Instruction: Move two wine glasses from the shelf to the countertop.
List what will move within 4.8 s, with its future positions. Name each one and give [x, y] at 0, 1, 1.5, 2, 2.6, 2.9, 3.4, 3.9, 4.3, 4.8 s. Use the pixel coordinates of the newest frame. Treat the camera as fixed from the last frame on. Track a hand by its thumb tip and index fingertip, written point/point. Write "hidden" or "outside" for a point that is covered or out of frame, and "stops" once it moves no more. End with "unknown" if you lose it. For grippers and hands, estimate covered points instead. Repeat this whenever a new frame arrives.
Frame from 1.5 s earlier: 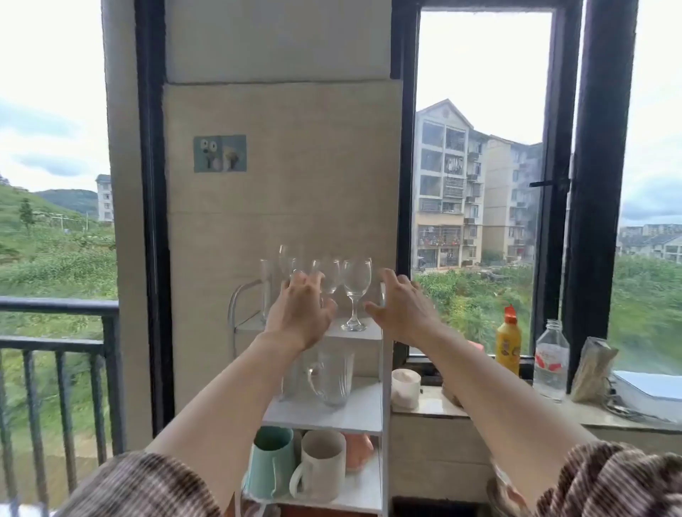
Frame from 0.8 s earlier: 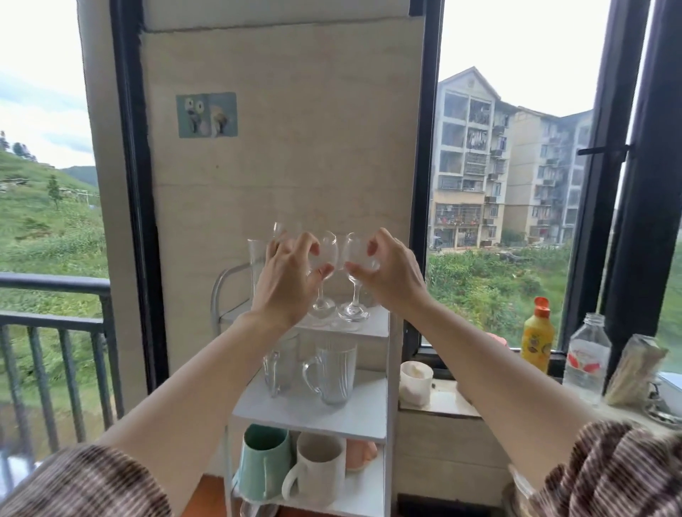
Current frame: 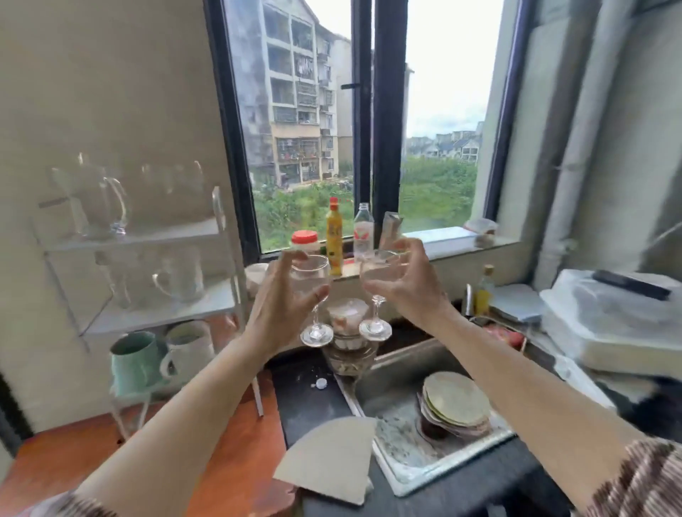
small wine glass: [312, 295] outside outside outside outside outside outside outside outside hidden
small wine glass: [378, 291] outside outside outside outside outside outside outside hidden hidden
left hand: [330, 290]/[309, 261] outside outside outside outside outside outside outside outside [618, 393]/[573, 377]
right hand: [360, 282]/[386, 245] outside outside outside outside outside outside outside outside [652, 392]/[622, 359]

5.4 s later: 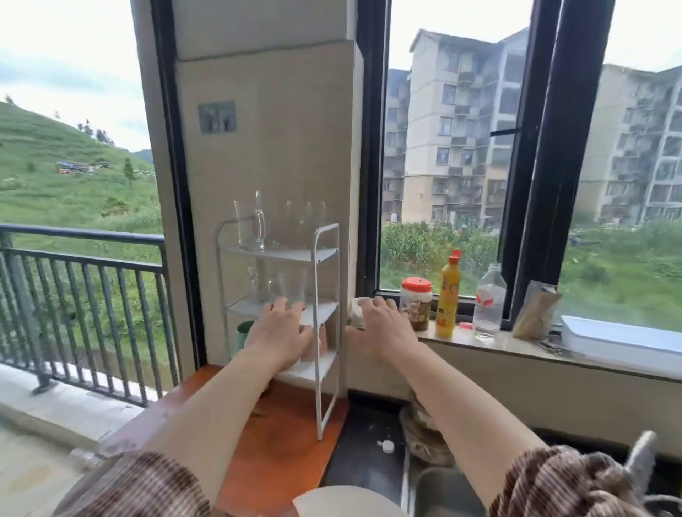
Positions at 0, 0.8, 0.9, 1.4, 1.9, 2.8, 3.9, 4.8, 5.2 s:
small wine glass: [295, 222] [295, 222] [295, 222] [291, 215] [295, 180] [631, 428] hidden hidden hidden
small wine glass: [315, 222] [315, 222] [315, 222] [312, 218] [327, 183] outside hidden hidden hidden
left hand: [309, 323]/[302, 305] [291, 208]/[294, 192] [291, 208]/[293, 196] [298, 208]/[294, 205] [304, 176]/[296, 156] outside/[664, 370] unknown
right hand: [349, 325]/[363, 305] [307, 208]/[318, 194] [305, 209]/[315, 196] [302, 211]/[311, 206] [318, 177]/[333, 162] outside unknown

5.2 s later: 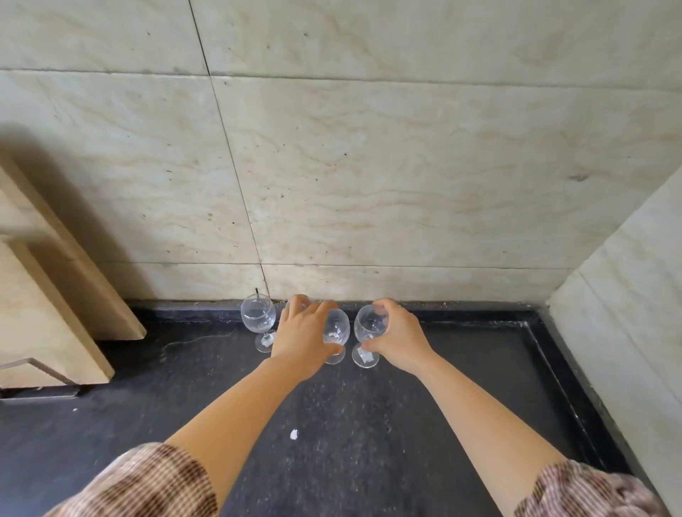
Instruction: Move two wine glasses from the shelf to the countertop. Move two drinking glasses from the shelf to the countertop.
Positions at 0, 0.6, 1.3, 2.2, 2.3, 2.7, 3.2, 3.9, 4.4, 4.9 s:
left hand: [344, 341]/[337, 303] [345, 325]/[336, 289] [304, 322]/[298, 293] unknown
right hand: [361, 345]/[369, 307] [356, 331]/[366, 292] [342, 323]/[351, 290] unknown

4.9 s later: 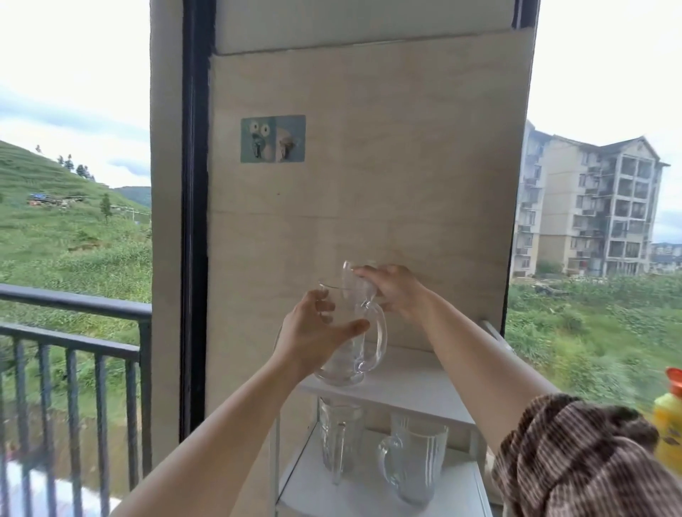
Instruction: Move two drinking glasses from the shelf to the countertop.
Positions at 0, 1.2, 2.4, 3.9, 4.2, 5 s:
flared glass mug: [347, 336] outside hidden hidden hidden hidden
large wine glass: [361, 298] outside hidden hidden hidden hidden
right hand: [349, 270]/[358, 284] outside unknown

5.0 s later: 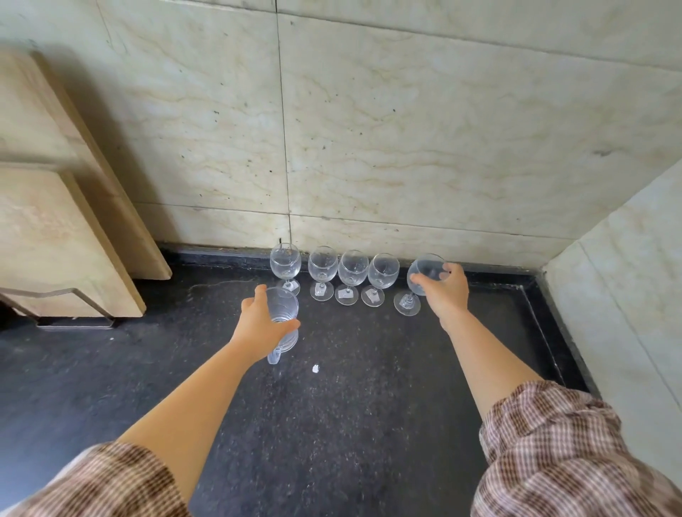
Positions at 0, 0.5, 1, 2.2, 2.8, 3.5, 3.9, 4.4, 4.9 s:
left hand: [298, 319]/[265, 283] [297, 317]/[264, 280] [281, 315]/[241, 288] unknown
right hand: [411, 275]/[439, 264] [404, 270]/[428, 260] [350, 315]/[373, 302] unknown

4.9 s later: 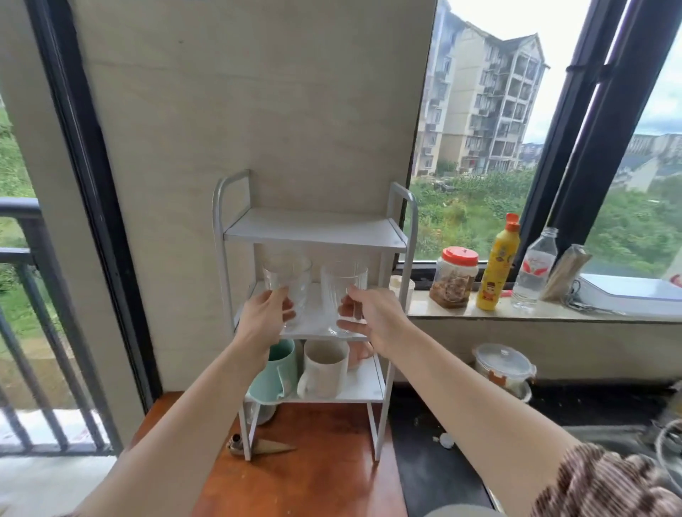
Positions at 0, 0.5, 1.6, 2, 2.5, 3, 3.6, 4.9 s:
patterned glass mug: [287, 286] [388, 358] hidden hidden hidden hidden hidden hidden
ribbed glass mug: [344, 296] [485, 391] hidden hidden hidden hidden hidden hidden
left hand: [284, 286]/[292, 297] [395, 371]/[405, 393] unknown
right hand: [348, 291]/[341, 302] [514, 386]/[521, 419] unknown

